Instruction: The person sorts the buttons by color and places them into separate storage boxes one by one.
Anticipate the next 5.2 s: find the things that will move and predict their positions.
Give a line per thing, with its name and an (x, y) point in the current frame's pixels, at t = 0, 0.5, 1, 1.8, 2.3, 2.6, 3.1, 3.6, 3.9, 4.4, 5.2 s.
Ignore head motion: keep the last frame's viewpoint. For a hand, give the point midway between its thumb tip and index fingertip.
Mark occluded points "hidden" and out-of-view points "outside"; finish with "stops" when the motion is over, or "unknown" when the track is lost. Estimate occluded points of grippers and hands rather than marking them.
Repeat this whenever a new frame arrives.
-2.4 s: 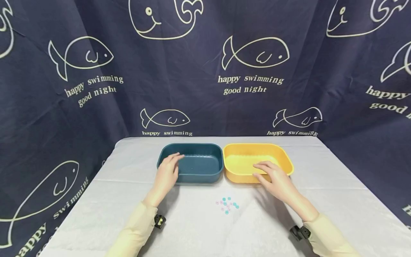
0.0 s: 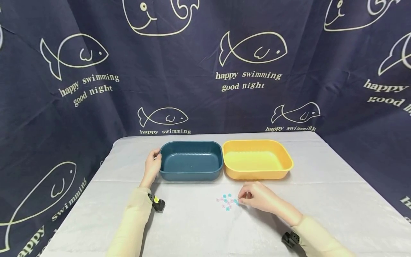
small blue button: (238, 204) (238, 204) (238, 205) (238, 206) (239, 206) (237, 199) (232, 189) (225, 176) (219, 169) (214, 164) (206, 155)
right hand: (243, 201) (243, 205) (241, 205) (242, 207) (243, 204) (243, 197) (238, 188) (230, 175) (225, 169) (219, 164) (211, 156)

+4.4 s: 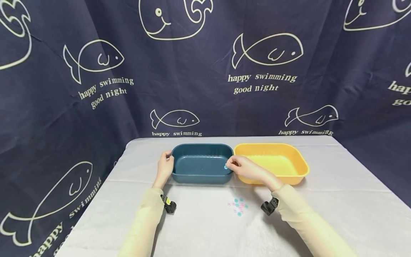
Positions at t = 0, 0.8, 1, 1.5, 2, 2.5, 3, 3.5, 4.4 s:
small blue button: (226, 167) (218, 158) (215, 160) (210, 162) (208, 162) (206, 163) (207, 169) stops
right hand: (231, 168) (223, 159) (219, 159) (215, 161) (212, 161) (211, 162) (211, 163) (212, 163) (221, 165)

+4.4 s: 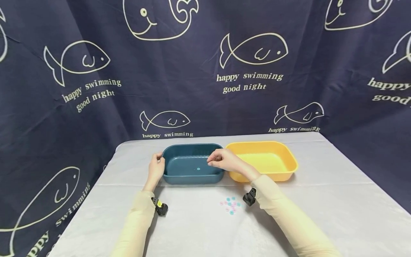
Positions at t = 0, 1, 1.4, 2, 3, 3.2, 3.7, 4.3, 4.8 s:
right hand: (212, 165) (225, 177) (229, 181) (234, 187) (239, 194) (238, 195) (237, 199) stops

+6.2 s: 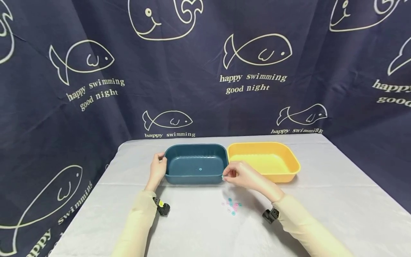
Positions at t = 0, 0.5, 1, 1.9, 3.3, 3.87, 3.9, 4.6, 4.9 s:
small blue button: (223, 178) (218, 171) (214, 166) (208, 166) (207, 170) stops
right hand: (227, 179) (222, 172) (218, 167) (211, 167) (212, 166) (219, 168) (220, 168) (228, 176) (231, 181)

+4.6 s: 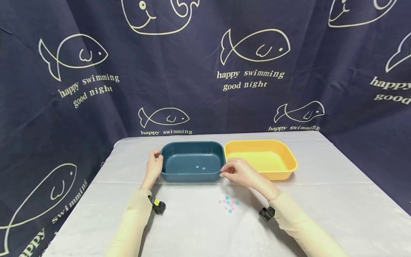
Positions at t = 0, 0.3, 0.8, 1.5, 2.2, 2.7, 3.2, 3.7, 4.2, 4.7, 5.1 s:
small blue button: (227, 198) (227, 198) (227, 198) (227, 198) (227, 198) (227, 198) (226, 199) (227, 199) (227, 196) (225, 187) (222, 182)
right hand: (225, 175) (227, 180) (229, 187) (231, 192) (231, 198) (230, 199) (231, 199) (232, 198) (233, 195) (231, 188) (228, 182)

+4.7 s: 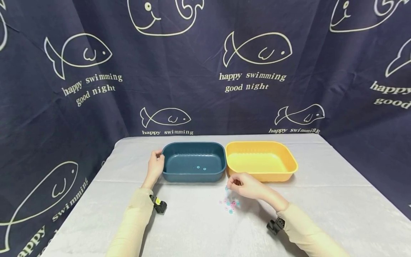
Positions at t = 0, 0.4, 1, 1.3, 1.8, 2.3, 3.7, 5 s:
small blue button: (227, 188) (223, 183) (217, 172) (215, 167) (211, 162) (208, 160) (206, 158) (208, 167)
right hand: (233, 189) (229, 183) (222, 172) (220, 168) (217, 163) (214, 160) (211, 158) (214, 160)

